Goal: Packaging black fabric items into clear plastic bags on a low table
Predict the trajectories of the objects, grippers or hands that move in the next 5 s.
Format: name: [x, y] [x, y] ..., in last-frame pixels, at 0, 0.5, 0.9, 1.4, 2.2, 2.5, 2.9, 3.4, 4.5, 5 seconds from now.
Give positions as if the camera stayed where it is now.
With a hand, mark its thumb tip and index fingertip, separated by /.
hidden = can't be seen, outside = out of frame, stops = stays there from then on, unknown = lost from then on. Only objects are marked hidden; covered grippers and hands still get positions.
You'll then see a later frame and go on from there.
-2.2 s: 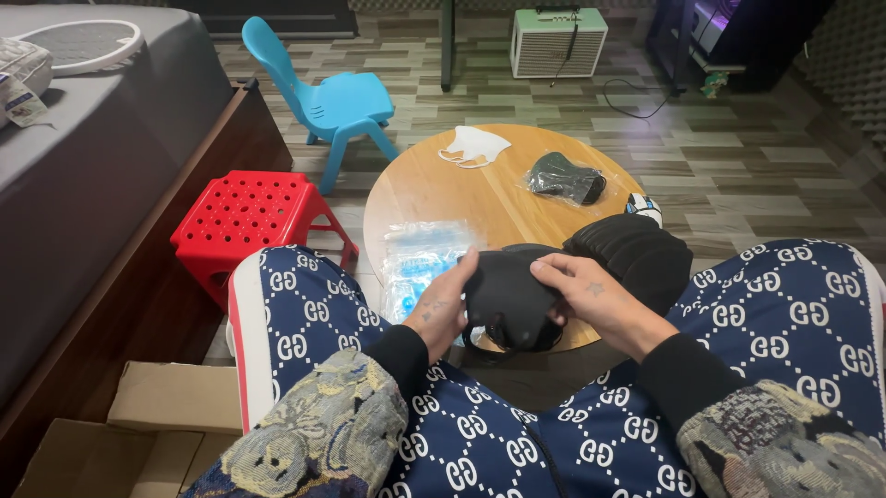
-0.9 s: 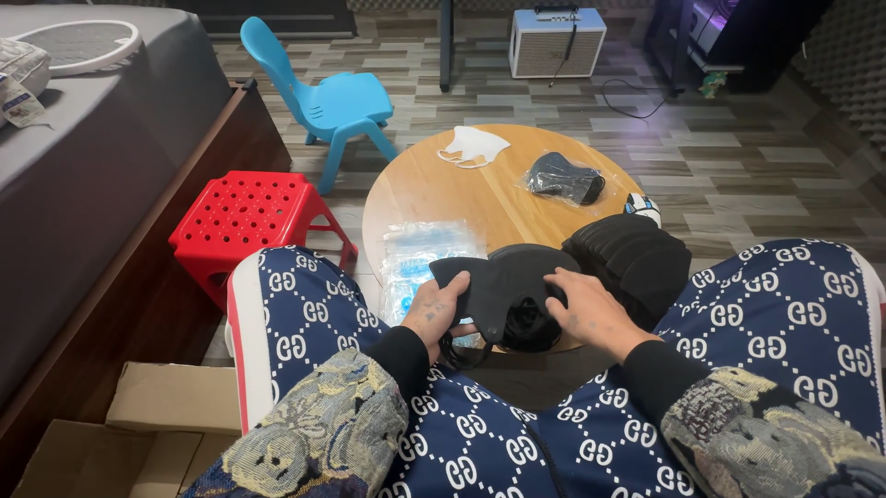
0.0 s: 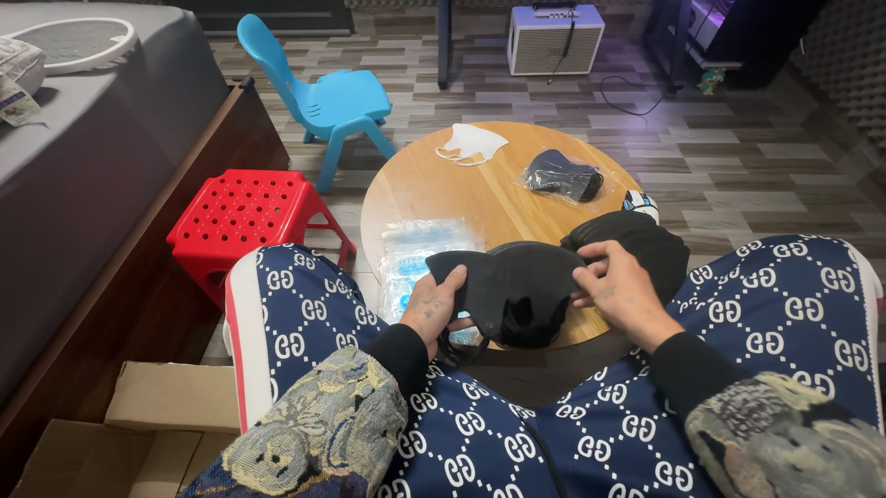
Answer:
stack of black face masks: [469, 282] [463, 269] [485, 288] [495, 291] [508, 285] [494, 286] [472, 283] [471, 283] [462, 262] [489, 284]
black face mask: [536, 279] [504, 292] [495, 292] hidden hidden hidden hidden hidden hidden hidden
black face mask: hidden hidden hidden hidden hidden hidden [530, 272] [532, 273] [509, 297] [500, 290]
left hand: [470, 264]/[462, 276] [472, 255]/[472, 270] [466, 243]/[480, 269] [479, 246]/[483, 272] [473, 233]/[493, 242] [488, 264]/[485, 279] [469, 266]/[460, 277] [468, 266]/[461, 276] [476, 255]/[477, 269] [492, 256]/[490, 266]
right hand: [577, 275]/[578, 261] [541, 281]/[533, 277] [531, 278]/[532, 269] [531, 268]/[529, 290] [532, 261]/[524, 271] [524, 258]/[521, 265] [541, 290]/[540, 268] [552, 304]/[550, 290] [547, 276]/[543, 266] [528, 271]/[535, 269]

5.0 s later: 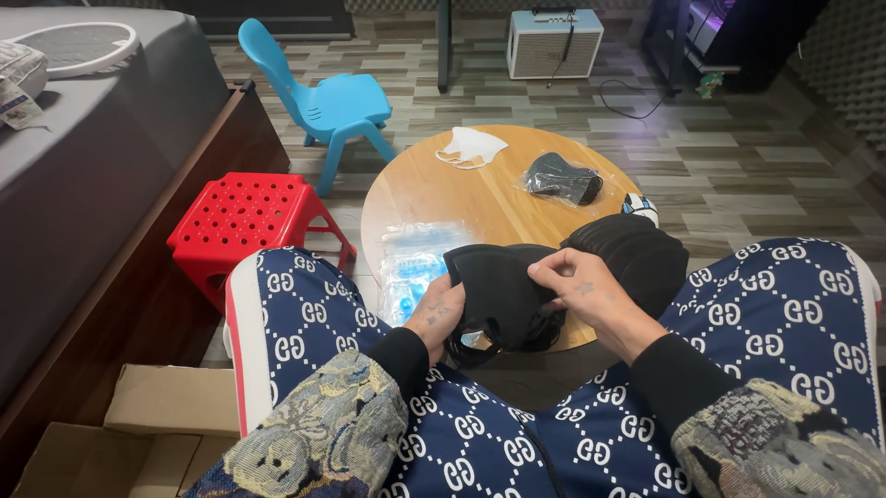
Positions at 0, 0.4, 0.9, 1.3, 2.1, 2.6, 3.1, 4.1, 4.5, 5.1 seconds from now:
stack of black face masks: [489, 286] [498, 291] [510, 290] [508, 288] [475, 289] [476, 290] [473, 287] [493, 290] [498, 291] [509, 288]
black face mask: hidden hidden hidden hidden [530, 274] [533, 276] [533, 280] [500, 291] hidden hidden
left hand: [492, 258]/[490, 268] [491, 249]/[487, 270] [465, 238]/[488, 236] [461, 234]/[491, 239] [470, 271]/[463, 282] [470, 271]/[461, 280] [466, 267]/[458, 278] [454, 224]/[481, 258] [492, 254]/[495, 266] [462, 235]/[489, 234]
right hand: [528, 273]/[535, 271] [525, 265]/[528, 267] [533, 265]/[521, 276] [530, 262]/[521, 277] [541, 301]/[540, 276] [548, 307]/[547, 291] [575, 271]/[577, 255] [531, 275]/[539, 269] [531, 265]/[532, 267] [535, 270]/[531, 284]

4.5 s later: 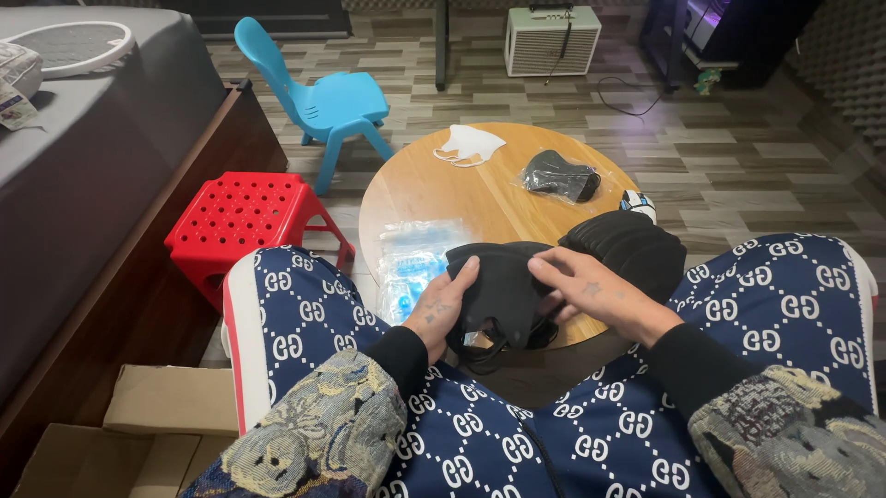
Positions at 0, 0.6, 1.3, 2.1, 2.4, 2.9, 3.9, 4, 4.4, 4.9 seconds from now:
stack of black face masks: [496, 289] [507, 286] [472, 277] [469, 283] [465, 278] [461, 268] [504, 289] [506, 289] [507, 287] [498, 290]
black face mask: hidden hidden [527, 271] [531, 275] [533, 279] [506, 290] hidden hidden hidden hidden
left hand: [490, 253]/[493, 265] [460, 234]/[487, 233] [465, 270]/[464, 281] [463, 270]/[452, 279] [462, 265]/[450, 273] [476, 261]/[471, 269] [493, 253]/[489, 275] [490, 245]/[494, 263] [465, 236]/[485, 235] [493, 264]/[491, 279]
right hand: [529, 264]/[530, 265] [533, 268]/[529, 282] [534, 268]/[534, 271] [553, 299]/[556, 282] [572, 277]/[573, 263] [542, 279]/[532, 283] [527, 266]/[524, 278] [530, 265]/[525, 277] [528, 260]/[515, 274] [522, 261]/[519, 273]

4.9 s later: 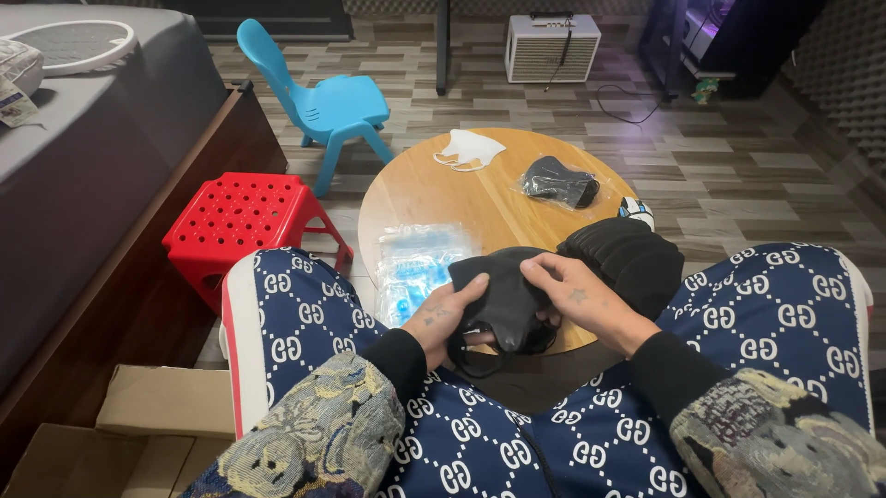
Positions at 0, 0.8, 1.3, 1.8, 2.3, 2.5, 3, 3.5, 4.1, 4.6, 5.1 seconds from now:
stack of black face masks: [498, 295] [472, 291] [473, 290] [465, 279] [485, 290] [488, 291] [499, 294] [506, 293] [494, 293] [471, 291] [471, 292]
black face mask: hidden [530, 278] [532, 286] [555, 293] [499, 294] [496, 294] hidden hidden hidden hidden hidden
left hand: [494, 269]/[492, 284] [469, 270]/[460, 278] [475, 268]/[459, 276] [456, 262]/[447, 269] [491, 263]/[489, 278] [493, 256]/[492, 278] [497, 252]/[500, 288] [464, 243]/[487, 239] [490, 271]/[485, 283] [467, 273]/[456, 277] [468, 274]/[456, 277]
right hand: [522, 267]/[519, 278] [547, 311]/[547, 294] [568, 289]/[569, 277] [588, 275]/[586, 264] [532, 275]/[539, 276] [532, 276]/[535, 276] [526, 269]/[519, 287] [529, 268]/[516, 278] [519, 264]/[517, 275] [536, 308]/[534, 285] [546, 309]/[544, 298]

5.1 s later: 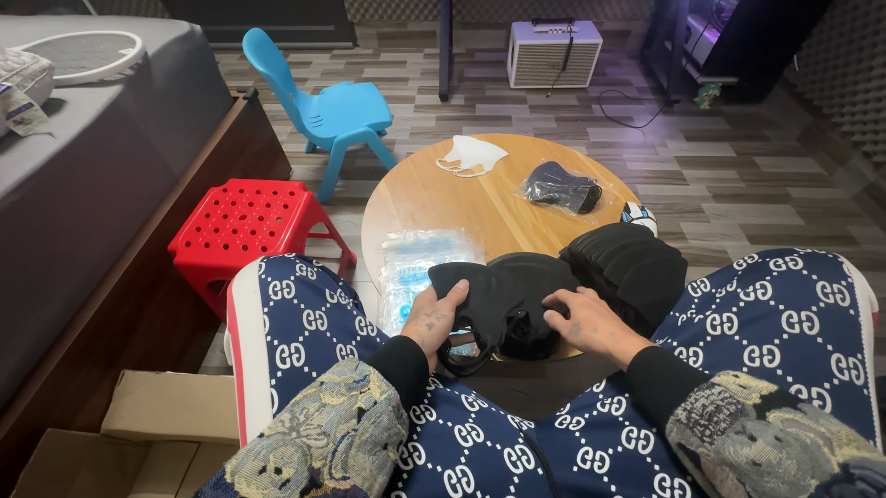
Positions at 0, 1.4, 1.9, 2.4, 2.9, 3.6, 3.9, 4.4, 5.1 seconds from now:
stack of black face masks: [473, 296] [487, 295] [500, 301] [513, 297] [508, 300] [476, 293] [473, 292] [473, 293] [468, 279]
black face mask: [532, 282] [501, 304] hidden hidden hidden hidden hidden hidden hidden
black face mask: hidden hidden hidden hidden hidden [528, 278] [528, 278] [531, 285] [559, 273]
left hand: [471, 279]/[458, 282] [496, 275]/[485, 271] [495, 259]/[494, 280] [463, 246]/[488, 245] [457, 241]/[490, 248] [471, 276]/[465, 287] [470, 277]/[461, 285] [469, 278]/[460, 286] [459, 264]/[450, 272]
right hand: [549, 314]/[547, 303] [528, 284]/[535, 282] [524, 273]/[527, 273] [535, 263]/[522, 280] [531, 261]/[525, 287] [538, 295]/[536, 283] [540, 316]/[539, 302] [556, 312]/[553, 304] [606, 268]/[601, 259]

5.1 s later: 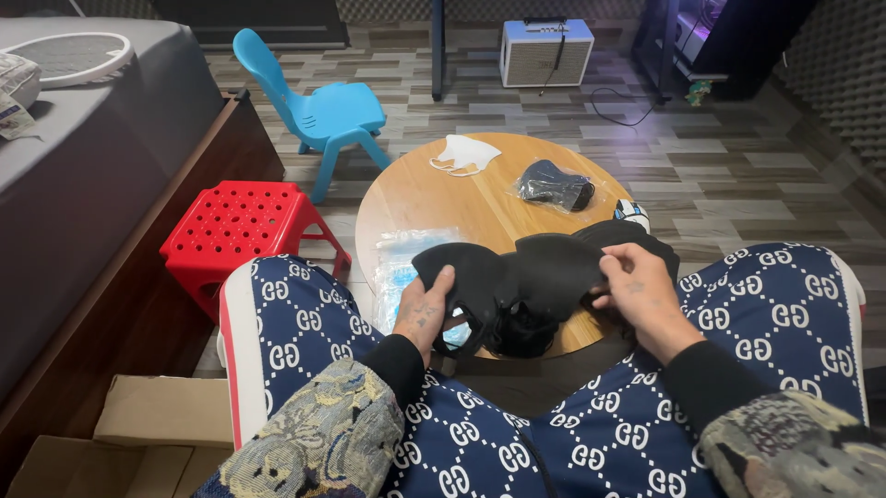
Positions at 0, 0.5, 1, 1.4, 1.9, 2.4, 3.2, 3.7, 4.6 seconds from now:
stack of black face masks: [464, 278] [479, 285] [488, 293] [497, 300] [504, 297] [496, 296] [465, 291] [467, 289] [485, 293]
black face mask: [555, 271] [495, 295] hidden hidden hidden hidden hidden hidden hidden
black face mask: hidden hidden hidden hidden hidden hidden [526, 280] [532, 288] [497, 299]
left hand: [455, 263]/[446, 271] [465, 251]/[461, 267] [479, 243]/[481, 265] [492, 252]/[493, 266] [456, 242]/[482, 243] [492, 275]/[488, 282] [460, 274]/[443, 275] [464, 272]/[447, 275] [494, 269]/[475, 271]
right hand: [601, 265]/[596, 256] [530, 272]/[530, 266] [533, 276]/[533, 272] [521, 269]/[518, 277] [529, 265]/[519, 285] [525, 263]/[518, 284] [545, 306]/[545, 290] [565, 283]/[574, 261] [530, 289]/[537, 275]

